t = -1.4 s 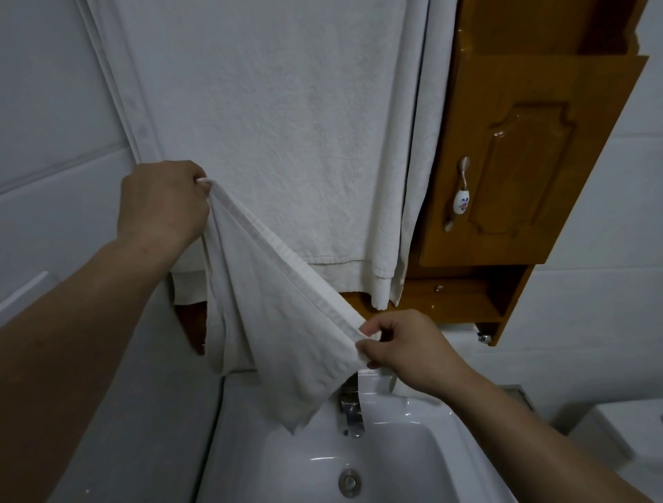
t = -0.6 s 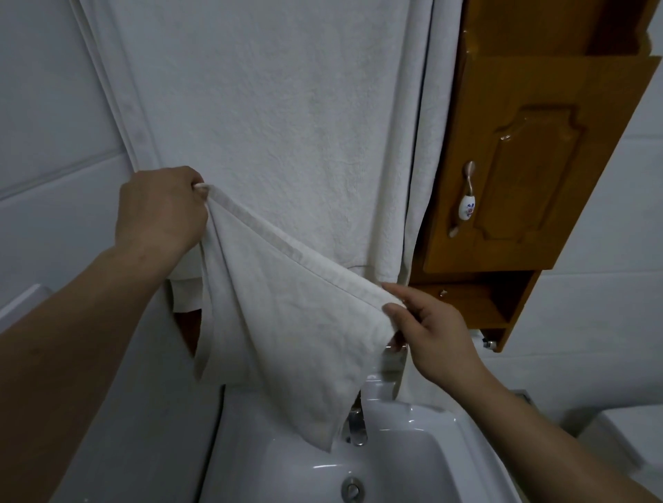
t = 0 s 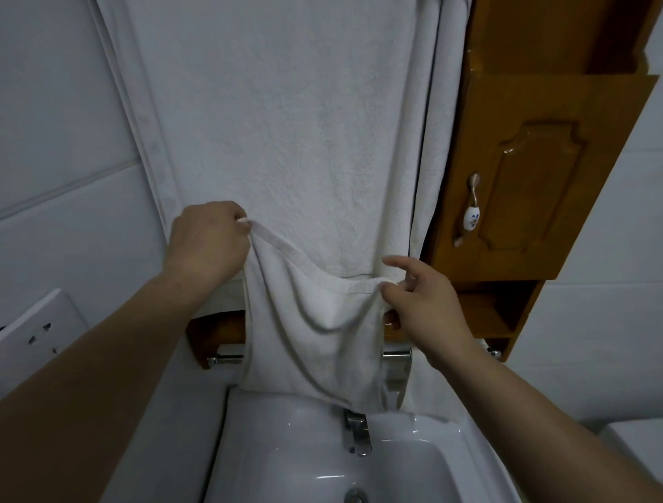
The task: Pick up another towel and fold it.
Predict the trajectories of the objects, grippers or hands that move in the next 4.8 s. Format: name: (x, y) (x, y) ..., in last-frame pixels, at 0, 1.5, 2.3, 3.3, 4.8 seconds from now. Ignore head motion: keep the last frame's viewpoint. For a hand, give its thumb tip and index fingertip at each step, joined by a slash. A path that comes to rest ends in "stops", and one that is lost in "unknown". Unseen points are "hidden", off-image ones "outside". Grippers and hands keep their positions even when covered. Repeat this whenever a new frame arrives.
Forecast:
small white hand towel: (314, 327) (328, 378) (337, 408) (330, 408) (326, 383)
left hand: (243, 209)/(243, 212) (316, 271)/(328, 259) (311, 278)/(333, 280) (307, 260)/(337, 281) (329, 297)/(312, 301)
right hand: (385, 285)/(379, 262) (328, 271)/(324, 260) (334, 272)/(331, 270) (310, 287)/(318, 283) (305, 290)/(319, 310)

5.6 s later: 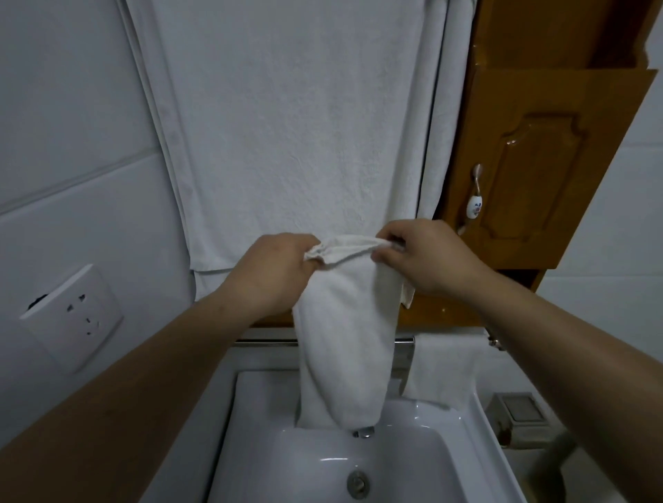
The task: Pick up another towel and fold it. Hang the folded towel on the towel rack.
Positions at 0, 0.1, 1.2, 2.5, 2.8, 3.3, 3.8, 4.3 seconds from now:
small white hand towel: (345, 332) (342, 336) (269, 381) (259, 381) (274, 379) (274, 381) (284, 384) (274, 375)
left hand: (318, 250)/(319, 261) (318, 245)/(314, 260) (233, 350)/(238, 346) (245, 342)/(236, 342) (254, 336)/(250, 338) (258, 337)/(248, 348) (263, 358)/(263, 340) (276, 359)/(269, 333)
right hand: (371, 249)/(372, 247) (372, 257)/(373, 255) (286, 329)/(291, 331) (271, 358)/(263, 337) (258, 347)/(274, 350) (261, 339)/(275, 350) (266, 350)/(270, 352) (281, 338)/(308, 352)

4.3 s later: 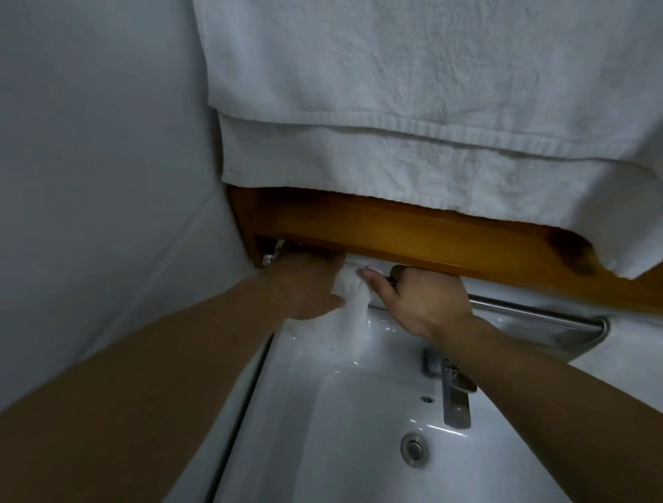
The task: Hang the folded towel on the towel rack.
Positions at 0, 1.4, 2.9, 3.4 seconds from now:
small white hand towel: (340, 322) (341, 309) (325, 318) (362, 309)
left hand: (346, 299)/(338, 256) (380, 289)/(360, 273) (357, 250)/(325, 249) (362, 284)/(349, 271)
right hand: (364, 273)/(402, 303) (372, 266)/(400, 301) (369, 265)/(401, 303) (383, 263)/(401, 300)

